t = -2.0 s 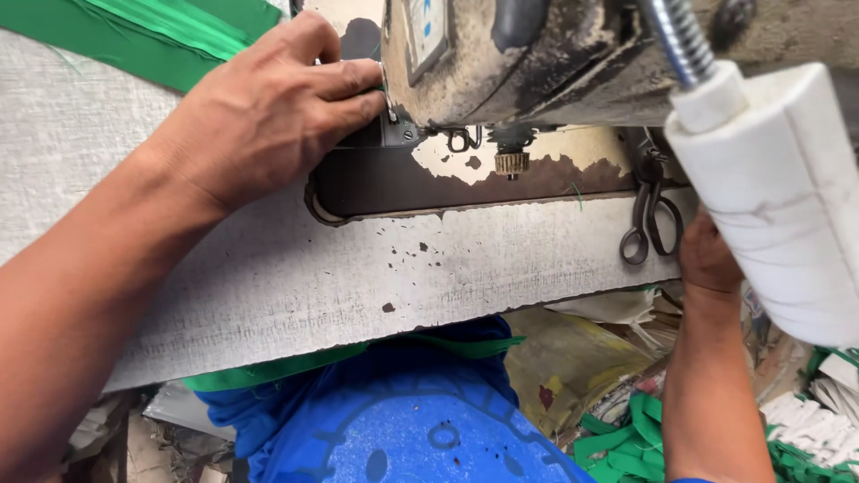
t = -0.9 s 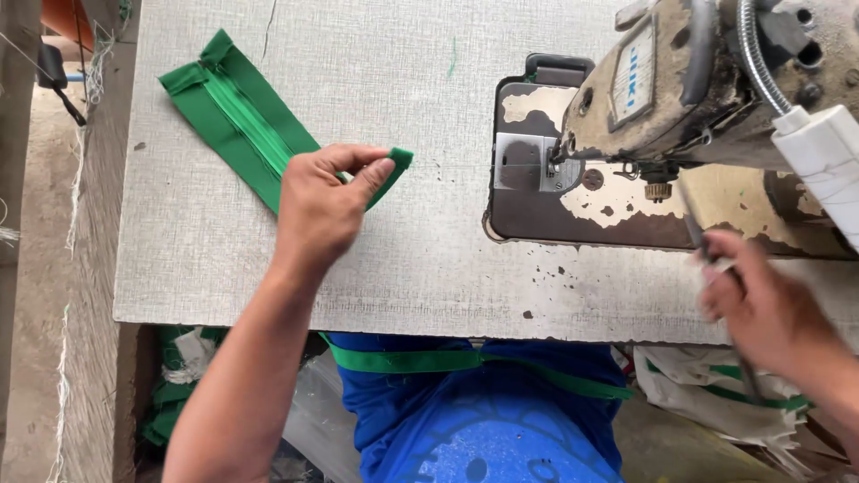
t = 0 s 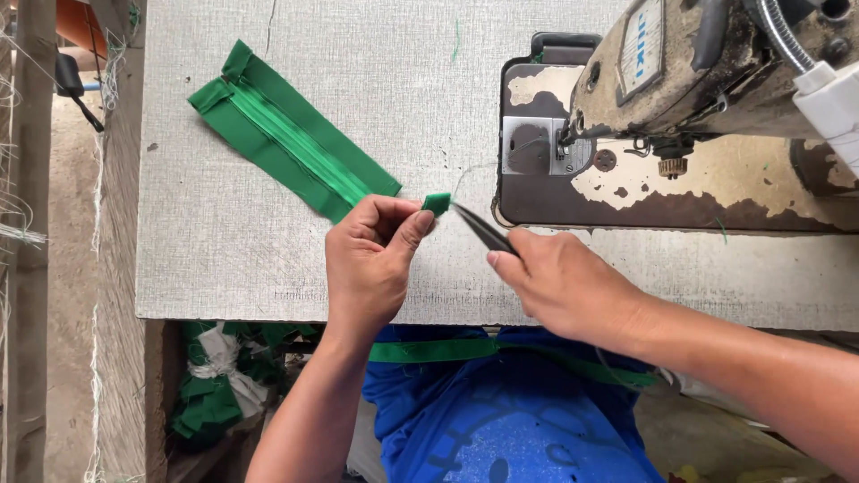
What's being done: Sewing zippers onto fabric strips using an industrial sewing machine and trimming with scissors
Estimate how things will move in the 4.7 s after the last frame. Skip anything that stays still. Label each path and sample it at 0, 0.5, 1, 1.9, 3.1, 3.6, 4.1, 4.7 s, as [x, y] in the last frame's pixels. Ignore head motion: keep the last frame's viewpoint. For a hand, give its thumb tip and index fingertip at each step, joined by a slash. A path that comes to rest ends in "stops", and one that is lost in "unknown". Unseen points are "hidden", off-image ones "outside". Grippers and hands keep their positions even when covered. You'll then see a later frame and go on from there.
large black scissors: [505, 247] [529, 220] [564, 252] [725, 212] [739, 225] stops
green zipper panel with end tabs: [295, 141] [360, 190] [382, 183] [451, 249] outside hidden hidden hidden
left hand: [425, 214]/[418, 210] [459, 222]/[466, 232] [490, 207]/[493, 213] [398, 209]/[382, 199] [715, 314]/[728, 292] [713, 356]/[770, 331] [731, 352]/[761, 332] outside
right hand: [499, 249]/[522, 277] [497, 231]/[505, 236] [555, 265]/[586, 265] [678, 218]/[701, 178] outside outside outside outside

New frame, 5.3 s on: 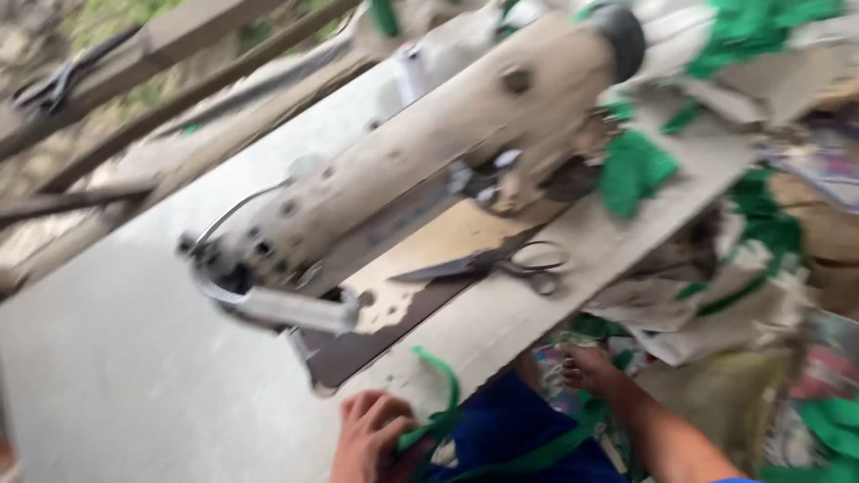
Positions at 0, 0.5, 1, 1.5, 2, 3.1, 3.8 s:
green zipper panel with metal slider: [427, 429] [446, 393] [353, 442] [225, 423] [234, 417] [234, 417] [180, 435]
long green fabric strap: [492, 459] [492, 459] [492, 459] [492, 459] outside outside outside
left hand: [436, 440]/[420, 430] [416, 414]/[416, 427] [355, 440]/[369, 430] [302, 406]/[300, 385] [502, 462]/[492, 432] [241, 423]/[217, 439] [324, 443]/[325, 397]
right hand: [561, 349]/[564, 356] [509, 337]/[513, 338] [576, 368]/[575, 366] [626, 366]/[625, 363] [586, 420]/[575, 391] [400, 374]/[404, 369] [373, 357]/[363, 318]

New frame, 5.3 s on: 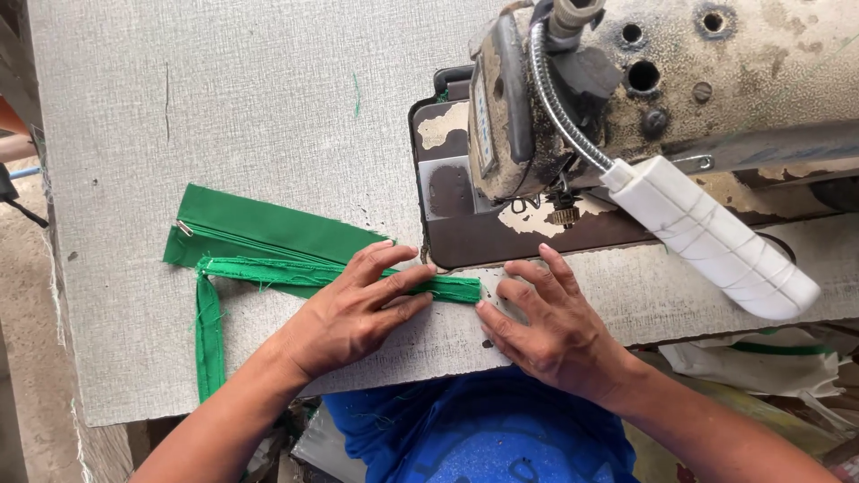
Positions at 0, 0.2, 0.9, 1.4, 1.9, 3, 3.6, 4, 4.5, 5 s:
large black scissors: [658, 233] [658, 233] [658, 233] [658, 233] [658, 233] [658, 233] [658, 233] [658, 233] [669, 215] [522, 274]
green zipper panel with metal slider: [293, 244] [293, 244] [290, 244] [289, 244] [294, 235] [296, 200] [327, 198] [331, 194] [279, 183] [158, 208]
long green fabric strap: [212, 272] [209, 273] [208, 272] [210, 272] [216, 262] [251, 266] [282, 261] [296, 251] [261, 287] [141, 322]
left hand: [411, 307]/[429, 299] [415, 306]/[428, 299] [415, 307]/[433, 292] [417, 307]/[434, 291] [411, 280]/[436, 269] [454, 220]/[479, 209] [461, 216]/[482, 204] [460, 206]/[482, 194] [470, 165]/[464, 151] [337, 180]/[344, 169]
right hand: [484, 324]/[483, 310] [487, 324]/[481, 309] [484, 323]/[480, 309] [484, 322]/[475, 310] [470, 337]/[475, 286] [491, 254]/[494, 215] [839, 225]/outside outside [660, 231]/[687, 183] [517, 287]/[532, 280]

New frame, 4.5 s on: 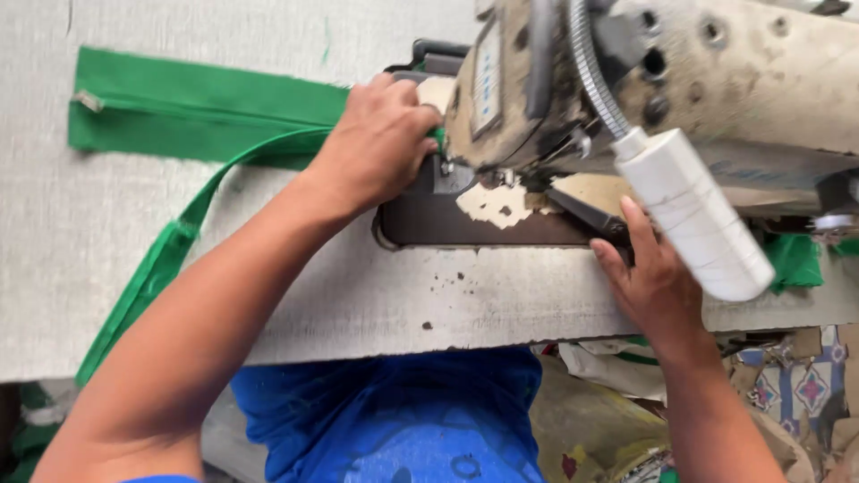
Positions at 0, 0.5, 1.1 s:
large black scissors: [607, 225] [451, 294] [324, 270]
green zipper panel with metal slider: [221, 113] [65, 97] outside
long green fabric strap: [185, 228] [24, 234] outside
left hand: [436, 144]/[433, 128] [295, 124]/[305, 114] [280, 136]/[269, 135]
right hand: [597, 239]/[626, 199] [469, 271]/[485, 266] [357, 220]/[395, 253]

